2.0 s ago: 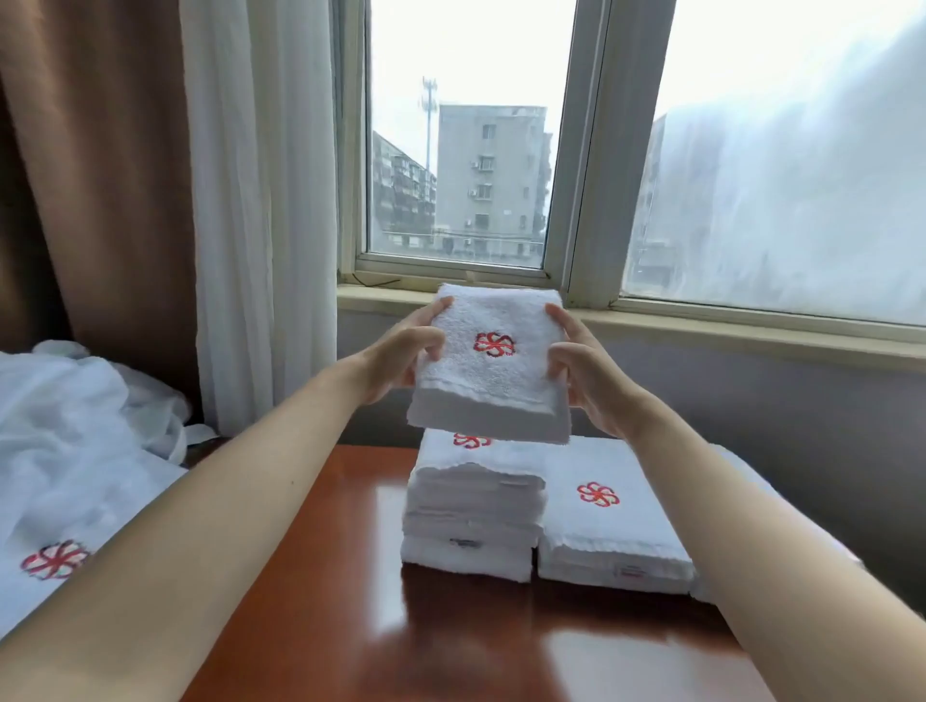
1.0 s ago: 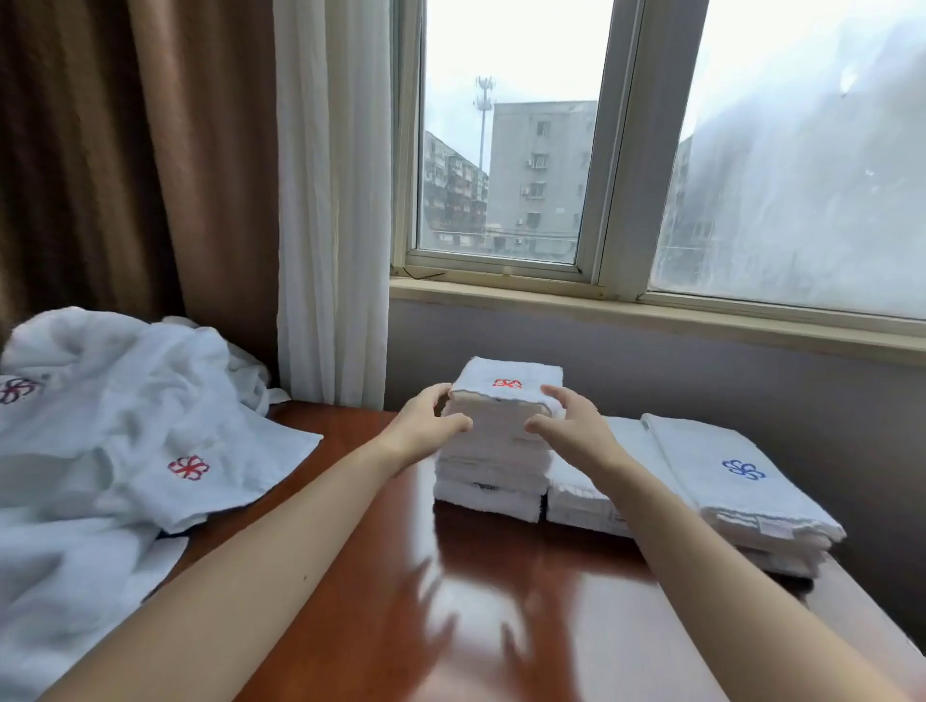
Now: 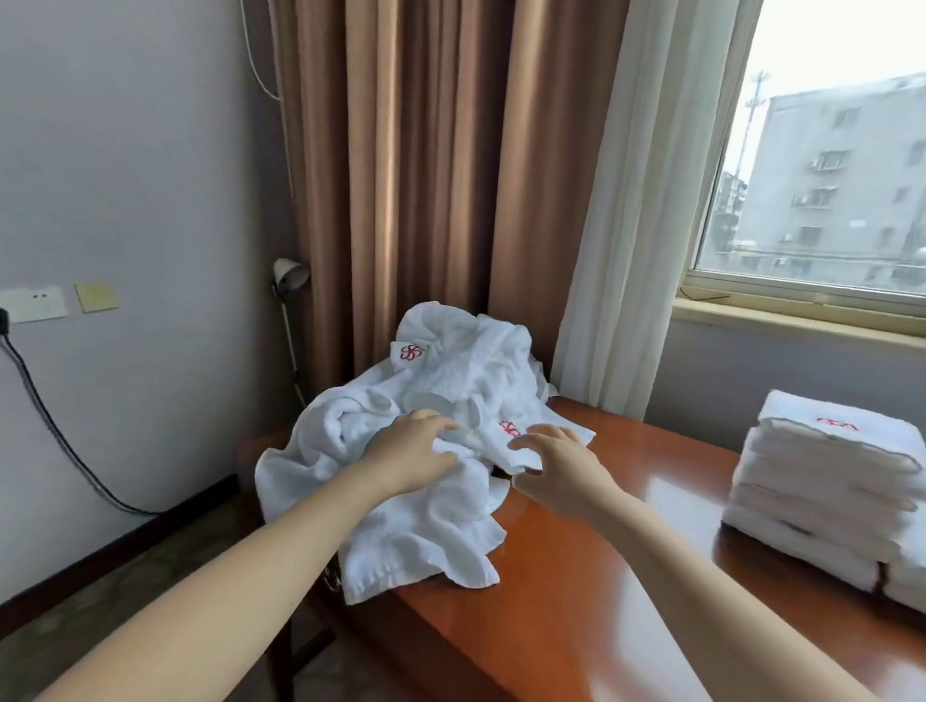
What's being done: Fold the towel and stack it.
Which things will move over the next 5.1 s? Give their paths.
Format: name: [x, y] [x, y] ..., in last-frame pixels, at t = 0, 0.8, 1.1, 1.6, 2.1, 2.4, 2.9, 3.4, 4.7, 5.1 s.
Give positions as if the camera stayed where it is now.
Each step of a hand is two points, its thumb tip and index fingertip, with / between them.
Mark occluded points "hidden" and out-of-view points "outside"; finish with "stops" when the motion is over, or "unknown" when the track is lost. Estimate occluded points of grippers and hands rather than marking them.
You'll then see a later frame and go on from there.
white towel with red flower logo: [488, 394] [489, 398] [528, 410] [645, 485] [659, 574] [664, 588] [682, 580] [697, 607] outside outside
left hand: [455, 452]/[458, 420] [446, 377]/[463, 357] [517, 365]/[543, 345] [667, 388]/[733, 369] [719, 526]/[767, 511] [752, 556]/[784, 493] [833, 565]/[804, 556] [921, 544]/[877, 532] outside/[914, 421] [836, 388]/[823, 397]
right hand: [520, 474]/[507, 440] [511, 397]/[517, 364] [541, 393]/[552, 340] [696, 414]/[718, 366] [795, 535]/[786, 533] [792, 520]/[769, 513] [834, 579]/[878, 601] [877, 620]/[866, 612] outside outside

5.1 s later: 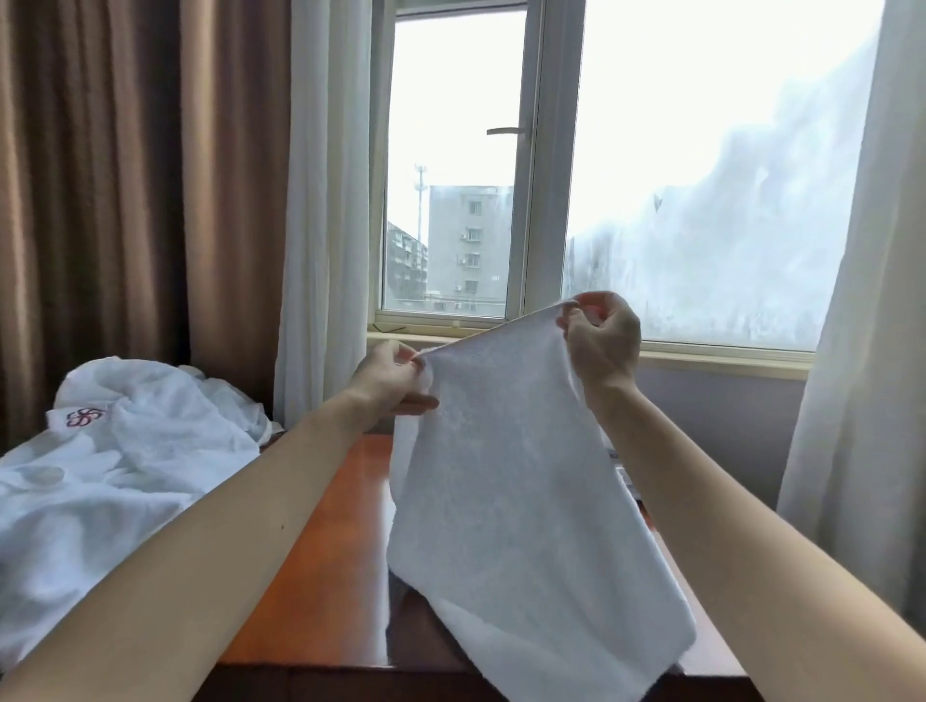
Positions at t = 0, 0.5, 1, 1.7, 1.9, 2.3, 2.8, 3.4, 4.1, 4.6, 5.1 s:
white towel with red flower logo: [528, 507] [484, 394] [490, 568] [541, 564] [549, 563] [543, 559] [573, 555] [557, 586] [541, 578] [539, 567] [518, 529]
left hand: [424, 355]/[422, 362] [394, 234]/[384, 230] [465, 486]/[453, 457] [525, 512]/[513, 491] [525, 509]/[513, 491] [533, 507]/[543, 471] [566, 469]/[562, 456] [631, 568]/[610, 555] [584, 530]/[589, 512] [596, 515]/[604, 512] [465, 500]/[474, 496]
right hand: [571, 306]/[569, 305] [602, 239]/[596, 235] [535, 491]/[530, 474] [588, 511]/[587, 489] [611, 507]/[612, 498] [632, 484]/[628, 488] [713, 458]/[708, 454] [718, 507]/[718, 535] [618, 533]/[618, 514] [634, 523]/[631, 505] [507, 512]/[497, 494]

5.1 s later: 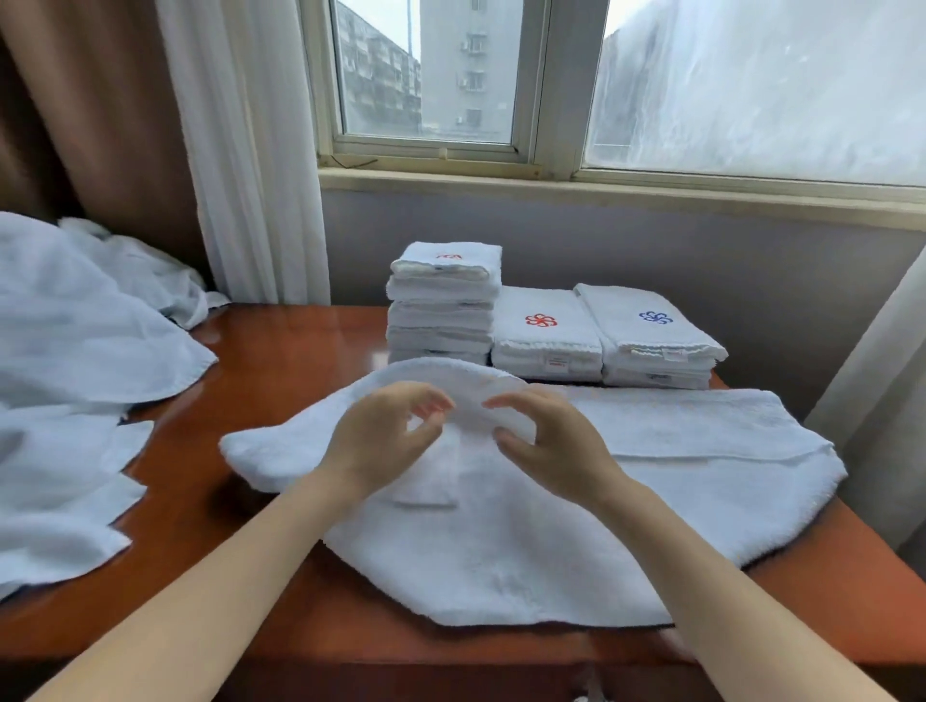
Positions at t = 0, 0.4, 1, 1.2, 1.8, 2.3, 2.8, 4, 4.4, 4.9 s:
white towel with red flower logo: [506, 507] [506, 507] [501, 503] [543, 492] [353, 519] [382, 512] [392, 513] [437, 498] [432, 513] [448, 520]
left hand: [438, 414]/[451, 408] [274, 436]/[305, 412] [274, 417]/[262, 413] [285, 324]/[283, 314] [164, 405]/[139, 419] [214, 438]/[181, 425] [200, 401]/[199, 377] [305, 421]/[301, 390] [290, 436]/[285, 398] [248, 598]/[273, 530]
right hand: [497, 430]/[484, 404] [310, 488]/[313, 432] [330, 400]/[327, 394] [369, 327]/[369, 328] [223, 307]/[228, 317] [288, 451]/[270, 439] [304, 444]/[288, 432] [362, 418]/[366, 390] [356, 430]/[355, 415] [288, 601]/[298, 532]

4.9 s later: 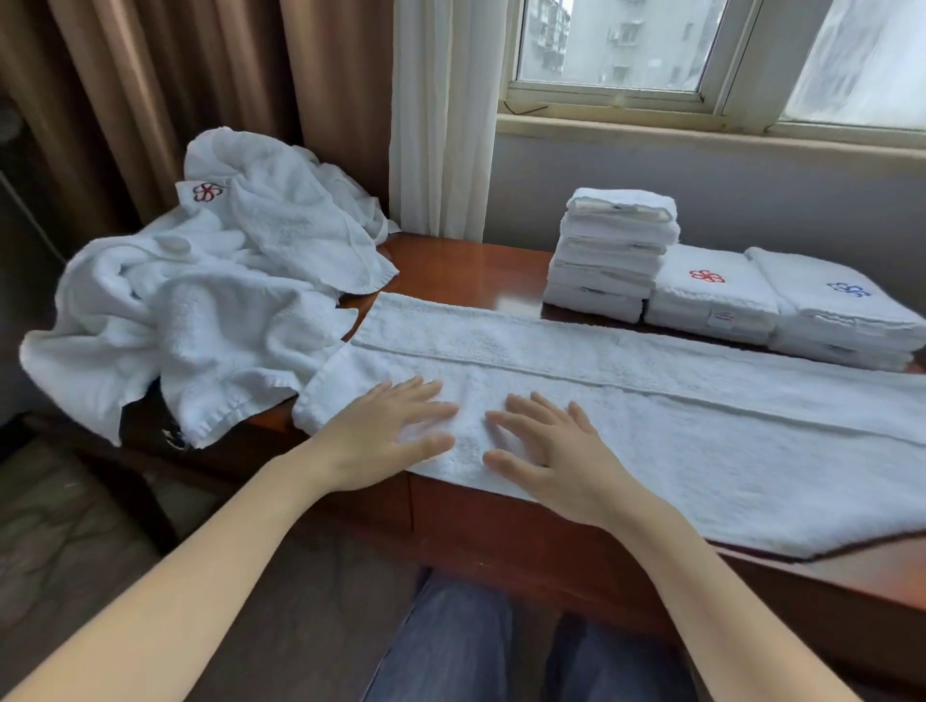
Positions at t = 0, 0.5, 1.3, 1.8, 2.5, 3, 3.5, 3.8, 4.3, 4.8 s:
white towel with red flower logo: [622, 420] [651, 431] [555, 365] [553, 367] [600, 373] [639, 390] [645, 383] [631, 386] [639, 389] [643, 392]
left hand: [456, 437]/[463, 401] [402, 405]/[408, 408] [432, 294]/[455, 281] [455, 312]/[443, 299] [688, 366]/[712, 339] [839, 455]/[862, 448] [852, 340]/[827, 364] [823, 389]/[824, 361] [818, 365]/[822, 359] [862, 390]/[867, 391]
right hand: [486, 447]/[484, 406] [534, 439]/[521, 437] [553, 308]/[542, 320] [549, 315]/[537, 315] [724, 407]/[718, 367] [905, 505]/[909, 472] [915, 451]/outside outside/[925, 427] outside outside

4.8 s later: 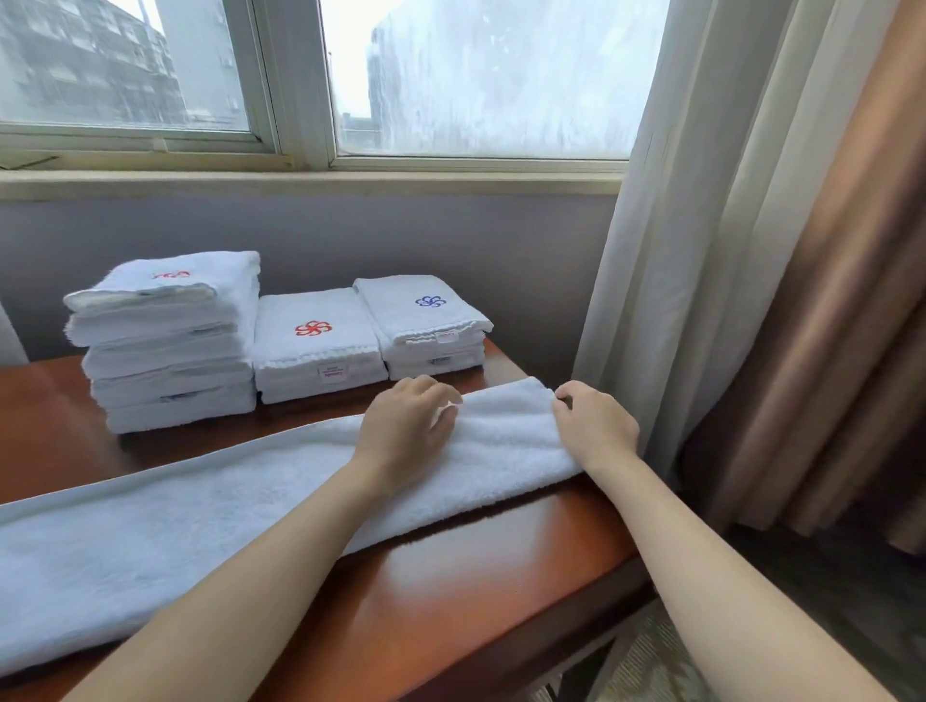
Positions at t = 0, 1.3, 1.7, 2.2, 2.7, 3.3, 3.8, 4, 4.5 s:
white towel with red flower logo: [275, 499] [239, 512] [239, 512] [239, 512] [195, 520] [205, 517] [192, 528] [248, 518] [363, 478]
left hand: [450, 403]/[456, 399] [214, 486]/[215, 442] [30, 546]/[31, 496] outside outside outside outside outside [169, 403]/[213, 434]
right hand: [566, 393]/[558, 392] [254, 472]/[263, 420] [69, 551]/[95, 491] [63, 548]/[90, 480] [6, 581]/[9, 517] outside/[3, 523] outside/[7, 488] [42, 400]/[37, 402] [185, 462]/[254, 417]

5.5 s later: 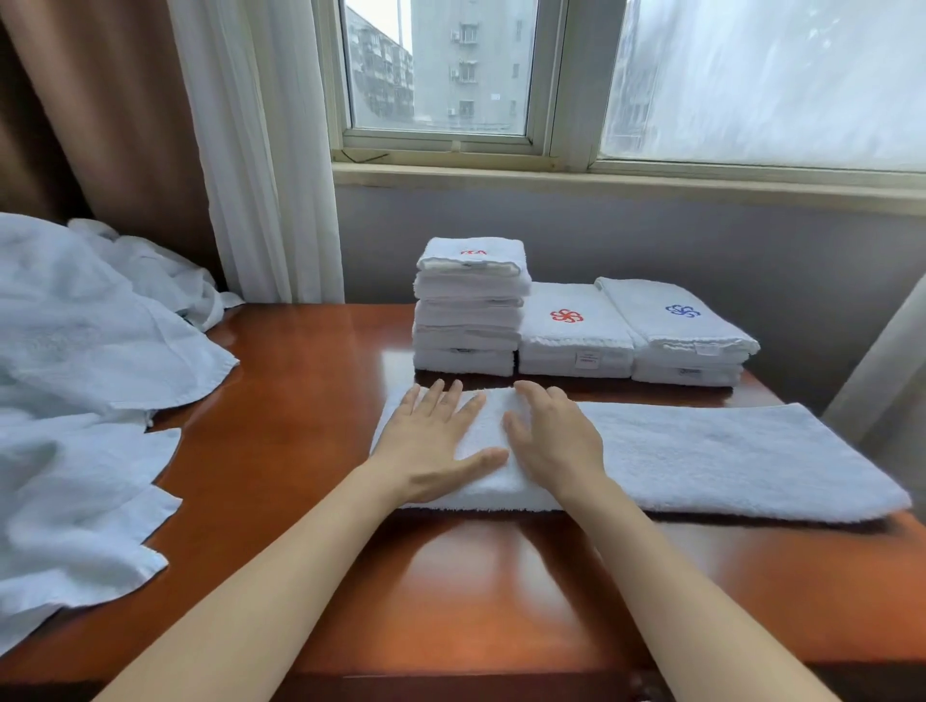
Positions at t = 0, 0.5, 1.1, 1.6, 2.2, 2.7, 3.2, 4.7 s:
white towel with red flower logo: [622, 457] [625, 457] [608, 459] [573, 452] [586, 449] [569, 455] [522, 433] [483, 450]
left hand: [501, 452]/[482, 389] [496, 442]/[486, 395] [595, 427]/[583, 388] [793, 478]/[780, 436] [799, 431]/[809, 432] [643, 335]/[632, 349] [421, 365]/[444, 371] [465, 411]/[466, 382]
right hand: [511, 405]/[520, 375] [535, 400]/[519, 395] [670, 418]/[658, 383] [836, 475]/[859, 450] [829, 464]/[871, 414] [635, 397]/[722, 283] [454, 425]/[452, 297] [497, 412]/[502, 377]

